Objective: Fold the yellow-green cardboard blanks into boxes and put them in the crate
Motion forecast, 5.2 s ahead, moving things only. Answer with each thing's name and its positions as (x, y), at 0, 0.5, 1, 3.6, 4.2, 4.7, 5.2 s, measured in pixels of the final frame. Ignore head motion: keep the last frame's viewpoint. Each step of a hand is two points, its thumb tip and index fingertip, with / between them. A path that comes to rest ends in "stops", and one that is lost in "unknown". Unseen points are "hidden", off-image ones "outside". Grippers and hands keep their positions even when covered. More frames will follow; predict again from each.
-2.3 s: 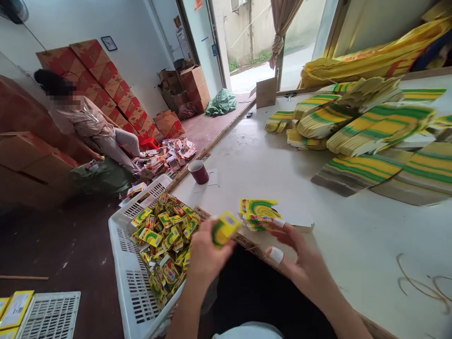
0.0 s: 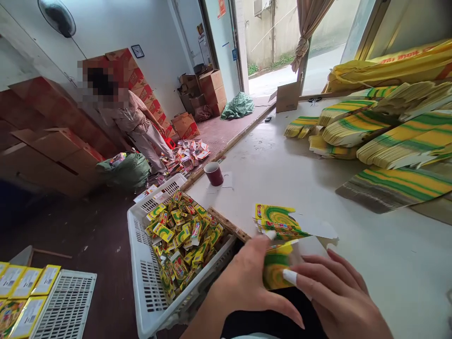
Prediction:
yellow-green cardboard box blank: (280, 265) (298, 290) (296, 290) hidden hidden hidden hidden
yellow-green cardboard box blank: (278, 218) (278, 218) (278, 218) (277, 214) (278, 213) (302, 210) (261, 246)
left hand: (307, 322)/(277, 240) (325, 327)/(299, 264) (310, 317)/(299, 268) unknown
right hand: (313, 283)/(295, 282) (296, 262)/(276, 240) (291, 275)/(284, 242) (299, 232)/(289, 215) (299, 232)/(291, 216) (314, 236)/(322, 225) (271, 279)/(273, 255)

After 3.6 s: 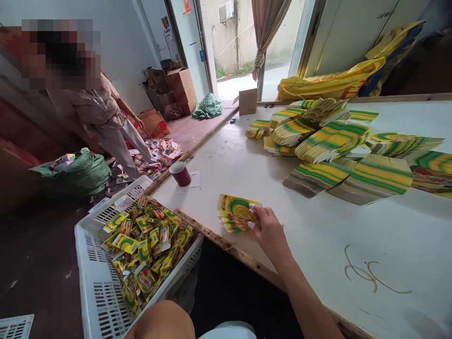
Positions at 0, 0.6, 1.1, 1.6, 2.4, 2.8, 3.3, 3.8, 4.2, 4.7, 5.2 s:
yellow-green cardboard box blank: (239, 209) (239, 208) (255, 203) (219, 241) (246, 255) (262, 272) (251, 260) (252, 259) (227, 247) hidden hidden
yellow-green cardboard box blank: hidden hidden (237, 210) (237, 210) (237, 210) (237, 210) (237, 210) (237, 210) (237, 210) (238, 213) (200, 246)
right hand: (256, 222)/(248, 208) (255, 222)/(249, 210) (263, 224)/(269, 214) (228, 271)/(230, 248) (274, 261)/(257, 263) (268, 249)/(256, 229) (256, 266)/(239, 253) (251, 278)/(243, 268) (235, 251)/(229, 232) (253, 223)/(248, 212) (217, 265)/(221, 244)

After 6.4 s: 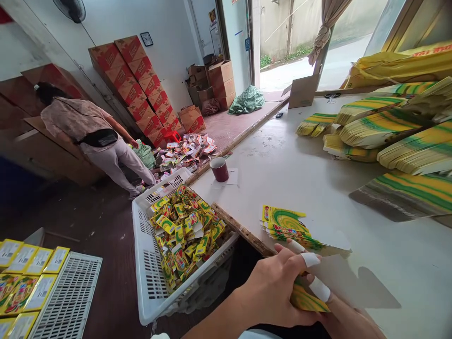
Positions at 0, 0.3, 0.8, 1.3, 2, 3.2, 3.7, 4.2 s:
yellow-green cardboard box blank: (308, 294) (300, 273) (300, 279) hidden hidden hidden hidden hidden
yellow-green cardboard box blank: (285, 220) (285, 220) (285, 220) (285, 220) (262, 245) (305, 282) (291, 271) (292, 275)
left hand: (326, 327)/(315, 261) (316, 311)/(298, 253) (301, 306)/(295, 256) (239, 229)/(220, 210) (250, 238)/(264, 233) (314, 306)/(308, 260) (301, 295)/(287, 255) (296, 301)/(296, 261)
right hand: (310, 270)/(291, 241) (304, 284)/(294, 252) (300, 297)/(285, 277) (307, 234)/(300, 223) (268, 270)/(269, 249) (300, 261)/(289, 238) (295, 282)/(291, 245) (293, 291)/(281, 278)

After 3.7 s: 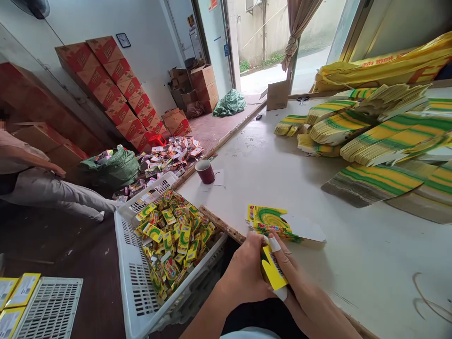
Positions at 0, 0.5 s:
left hand: (285, 288)/(270, 251) (281, 294)/(279, 256)
right hand: (279, 276)/(273, 241) (278, 285)/(266, 275)

